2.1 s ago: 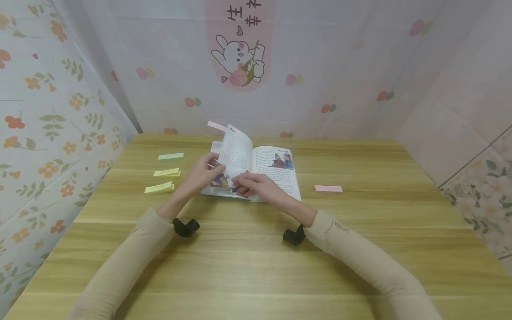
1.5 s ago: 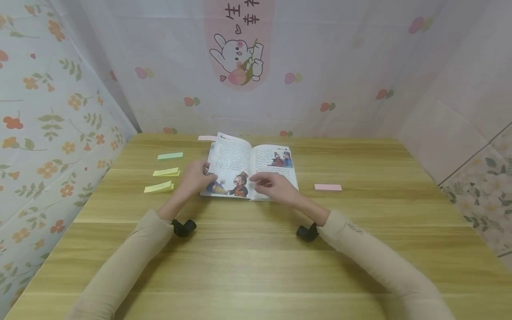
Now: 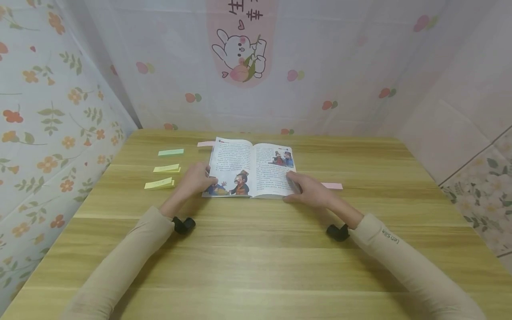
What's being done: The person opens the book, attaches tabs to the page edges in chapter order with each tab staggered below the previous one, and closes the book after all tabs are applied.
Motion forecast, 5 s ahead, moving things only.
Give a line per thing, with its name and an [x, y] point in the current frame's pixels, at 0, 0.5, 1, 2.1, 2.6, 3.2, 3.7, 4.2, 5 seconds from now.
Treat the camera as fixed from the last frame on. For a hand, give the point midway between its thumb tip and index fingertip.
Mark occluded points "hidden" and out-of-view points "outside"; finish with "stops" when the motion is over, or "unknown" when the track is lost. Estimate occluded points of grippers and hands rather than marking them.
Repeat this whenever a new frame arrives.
left hand: [214, 180] [215, 180] [214, 180] [215, 180] [214, 180] [216, 175] [217, 168] stops
right hand: [288, 186] [288, 185] [288, 182] [296, 175] [295, 176] [285, 166] [252, 170] [240, 183] [270, 184]

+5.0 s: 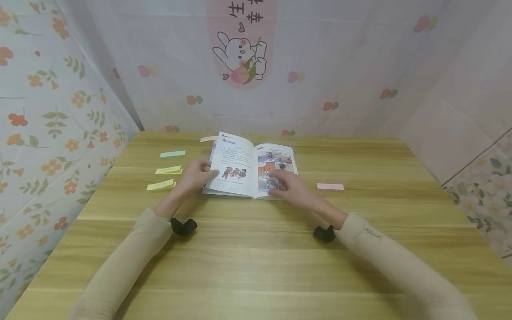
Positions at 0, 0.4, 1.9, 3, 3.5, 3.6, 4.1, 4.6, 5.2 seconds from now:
left hand: [217, 171] [217, 170] [217, 171] [217, 171] [213, 170] [211, 169] [217, 172] [232, 179] unknown
right hand: [271, 185] [289, 188] [292, 184] [281, 166] [247, 186] [245, 189] [245, 192] [252, 179] [249, 161]

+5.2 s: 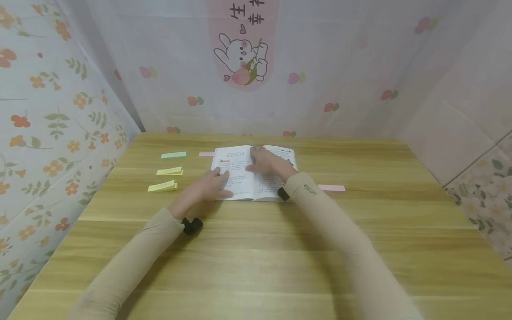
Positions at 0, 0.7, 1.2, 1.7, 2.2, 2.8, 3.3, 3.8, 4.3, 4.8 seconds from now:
right hand: [250, 162] [251, 170] [252, 177] [254, 188] [251, 188] [254, 195] [253, 190] [254, 189] [260, 188] [266, 191]

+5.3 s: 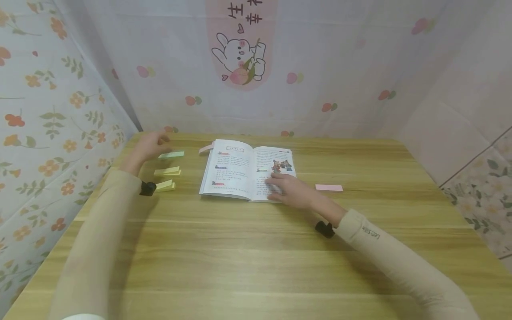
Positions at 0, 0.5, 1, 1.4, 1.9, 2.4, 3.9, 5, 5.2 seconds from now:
green sticky tab pad: [172, 156] [172, 155] [173, 156] [173, 148] [179, 137] [202, 134] [257, 157] stops
left hand: [172, 145] [166, 155] [165, 161] [167, 152] [174, 142] [195, 139] [247, 164] stops
right hand: [268, 190] [270, 190] [271, 191] [271, 191] [272, 189] [275, 170] [271, 157] [273, 159] [279, 154]

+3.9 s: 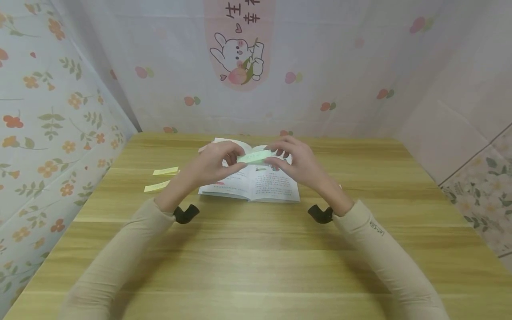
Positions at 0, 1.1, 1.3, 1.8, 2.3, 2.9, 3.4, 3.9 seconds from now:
green sticky tab pad: [254, 157] [255, 162] [254, 161] [260, 160] [280, 167] [300, 182] [314, 194] [321, 200]
single green sticky tab: hidden hidden [258, 153] [275, 149] [290, 147] [299, 146] [300, 147] [305, 147]
left hand: [246, 164] [248, 166] [245, 164] [255, 163] [276, 169] [297, 182] [310, 194] [317, 198]
right hand: [269, 157] [271, 159] [277, 154] [294, 149] [309, 148] [317, 148] [319, 149] [323, 148]

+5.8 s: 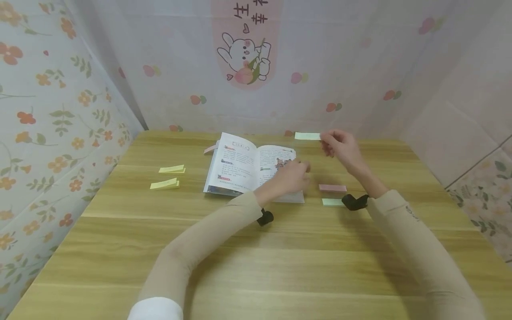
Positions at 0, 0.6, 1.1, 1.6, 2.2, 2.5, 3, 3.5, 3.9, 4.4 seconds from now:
single green sticky tab: [308, 136] [302, 140] [301, 152] [301, 159] [302, 164] [301, 165] [302, 166] [297, 165] stops
left hand: [313, 175] [287, 162] [285, 162] [291, 163] [293, 165] [294, 169] stops
right hand: [324, 138] [317, 142] [316, 153] [315, 159] [314, 164] [315, 166] [314, 161] [301, 168] stops

